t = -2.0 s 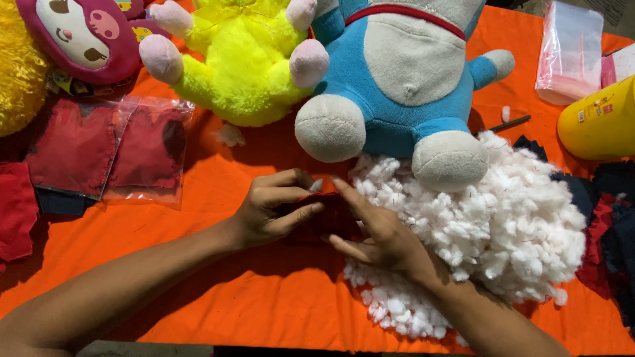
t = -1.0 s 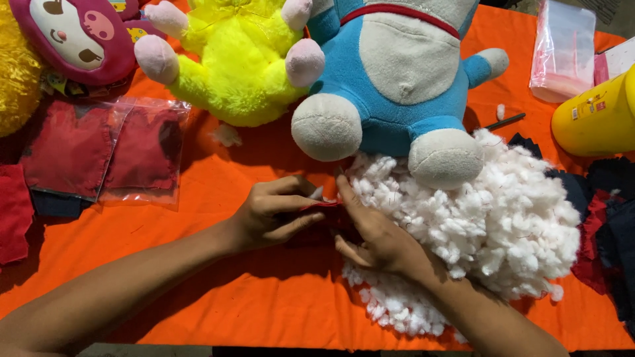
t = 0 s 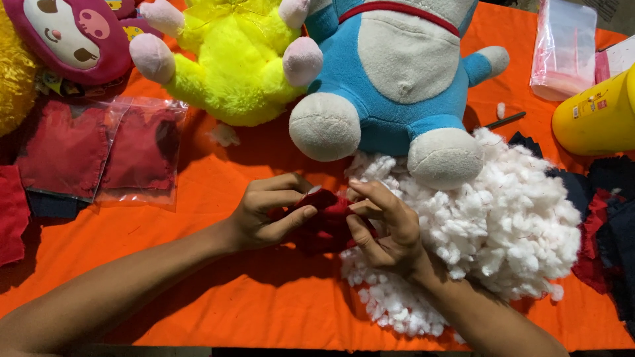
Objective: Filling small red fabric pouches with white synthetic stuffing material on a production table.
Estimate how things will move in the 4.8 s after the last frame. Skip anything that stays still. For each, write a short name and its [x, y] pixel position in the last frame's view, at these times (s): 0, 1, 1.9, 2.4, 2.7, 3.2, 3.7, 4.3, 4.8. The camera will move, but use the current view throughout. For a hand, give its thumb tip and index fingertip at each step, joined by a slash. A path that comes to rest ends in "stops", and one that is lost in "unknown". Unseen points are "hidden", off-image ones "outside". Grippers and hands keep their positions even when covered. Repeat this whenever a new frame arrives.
left hand: [314, 204]/[315, 211] [296, 186]/[307, 187] [316, 211]/[323, 204] [309, 200]/[318, 199] [309, 199]/[318, 197] [315, 204]/[326, 196] [315, 204]/[323, 196] [314, 208]/[327, 196] [321, 219]/[337, 207]
right hand: [347, 218]/[350, 179] [354, 203]/[337, 193] [338, 215]/[338, 209] [328, 227]/[331, 181] [334, 221]/[336, 185] [326, 227]/[338, 168] [326, 224]/[333, 184] [336, 231]/[345, 178] [339, 241]/[341, 175]

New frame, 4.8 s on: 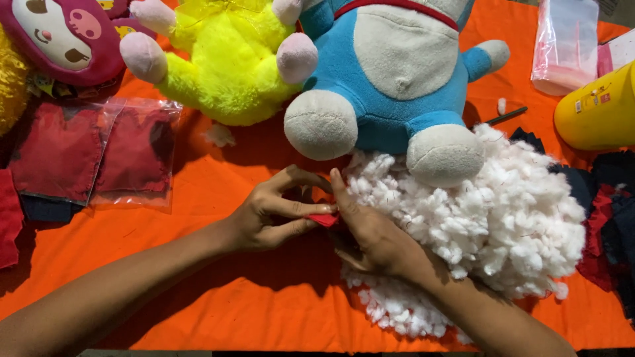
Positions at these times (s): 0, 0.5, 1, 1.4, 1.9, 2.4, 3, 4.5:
small red fabric pouch: [323, 220] [311, 192] [288, 194] [307, 229] [304, 218] [300, 216] [310, 214] [314, 222]
tuft of white stuffing: hidden hidden hidden [340, 211] [323, 219] hidden hidden hidden
left hand: [318, 219]/[335, 207] [297, 191]/[292, 162] [277, 190]/[273, 166] [295, 200]/[312, 199] [319, 222]/[321, 211] [307, 209]/[315, 205] [310, 205]/[316, 200] [317, 219]/[319, 210]
right hand: [338, 241]/[338, 174] [347, 209]/[376, 164] [338, 204]/[332, 201] [344, 220]/[348, 219] [331, 215]/[326, 217] [317, 236]/[313, 219] [321, 229]/[317, 217] [321, 239]/[335, 236]

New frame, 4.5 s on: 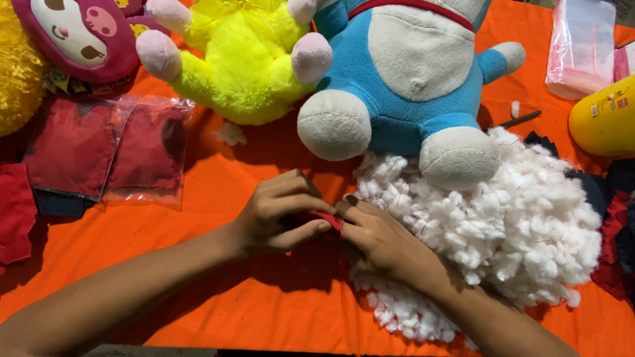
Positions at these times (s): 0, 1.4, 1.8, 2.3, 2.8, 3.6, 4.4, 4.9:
small red fabric pouch: [325, 223] [328, 230] [328, 232] [305, 203] [331, 230] [320, 224] [323, 215] [321, 208]
tuft of white stuffing: hidden hidden hidden hidden [342, 204] [407, 220] [361, 210] [367, 207]
left hand: [329, 220]/[332, 212] [328, 221]/[328, 223] [330, 220]/[331, 221] [285, 160]/[283, 190] [324, 213]/[332, 214] [320, 204]/[320, 212] [314, 203]/[314, 207] [308, 192]/[312, 201]
right hand: [331, 241]/[345, 238] [327, 256]/[351, 251] [334, 257]/[341, 250] [361, 201]/[371, 183] [343, 213]/[342, 207] [385, 219]/[388, 212] [361, 210]/[366, 209] [370, 209]/[378, 208]

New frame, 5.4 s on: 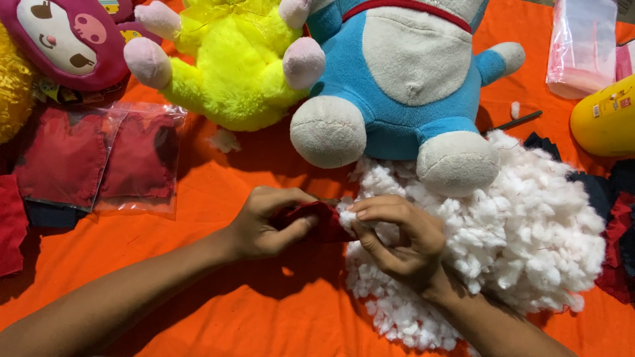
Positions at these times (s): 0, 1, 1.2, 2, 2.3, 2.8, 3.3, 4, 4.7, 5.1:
small red fabric pouch: [317, 222] [310, 227] [312, 224] [318, 235] [316, 236] [319, 231] [323, 232] [321, 232] [291, 204] [304, 220]
left hand: [315, 212]/[322, 211] [321, 232]/[322, 217] [319, 221]/[322, 217] [313, 236]/[327, 222] [314, 240]/[325, 224] [313, 206]/[318, 206] [313, 205]/[318, 209] [314, 207]/[319, 208] [262, 169]/[278, 168] [310, 217]/[297, 191]
right hand: [351, 218]/[357, 217] [342, 229]/[342, 226] [348, 228]/[330, 223] [334, 241]/[337, 194] [363, 265]/[330, 195] [329, 251]/[331, 177] [327, 255]/[338, 181] [328, 255]/[334, 181] [337, 218]/[339, 209] [355, 218]/[349, 210]

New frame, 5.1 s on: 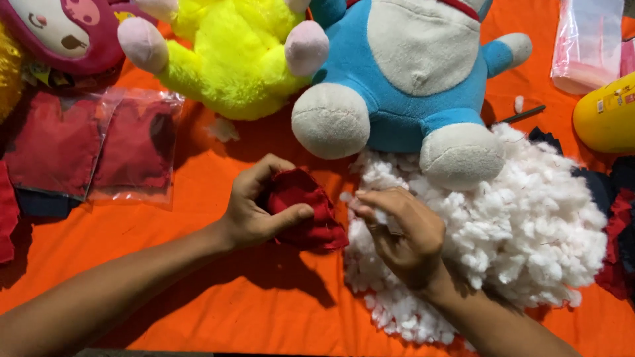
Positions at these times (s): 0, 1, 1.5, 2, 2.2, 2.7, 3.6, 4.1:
small red fabric pouch: [306, 210] [320, 220] [319, 216] [320, 218] [315, 213] [316, 213] [307, 250] [308, 250]
tuft of white stuffing: [375, 213] [353, 215] [357, 213] [349, 206] [345, 214] [344, 211] hidden hidden
left hand: [312, 207]/[299, 181] [315, 199]/[312, 209] [317, 196]/[315, 204] [320, 202]/[320, 204] [320, 208]/[316, 206] [322, 210]/[321, 208] [322, 226]/[324, 226] [320, 219]/[325, 219]
right hand: [358, 209]/[352, 200] [351, 223]/[350, 212] [354, 221]/[356, 211] [347, 213]/[347, 203] [340, 226]/[339, 217] [342, 216]/[338, 207] [334, 256]/[332, 247] [337, 233]/[331, 226]

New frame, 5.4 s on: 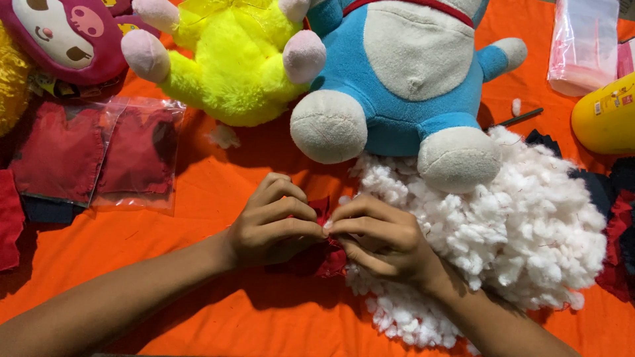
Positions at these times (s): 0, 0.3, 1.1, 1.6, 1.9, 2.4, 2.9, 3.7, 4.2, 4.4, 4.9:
small red fabric pouch: [319, 246] [319, 248] [316, 223] [320, 222] [319, 218] [323, 214] [323, 229] [319, 212] [324, 214] [330, 215] [329, 218]
left hand: [325, 228]/[327, 234] [330, 233]/[331, 235] [318, 230]/[321, 191] [310, 218]/[315, 196] [310, 216]/[308, 191] [317, 219]/[311, 201] [313, 217]/[315, 203] [316, 210]/[319, 180] [319, 215]/[319, 206] [317, 209]/[318, 206] [322, 220]/[318, 206]
right hand: [339, 232]/[328, 230] [340, 232]/[330, 214] [335, 254]/[342, 187] [336, 242]/[362, 179] [335, 239]/[359, 174] [338, 240]/[345, 174] [339, 246]/[345, 176] [344, 235]/[352, 166] [352, 237]/[364, 169] [341, 235]/[374, 164] [340, 259]/[352, 175]

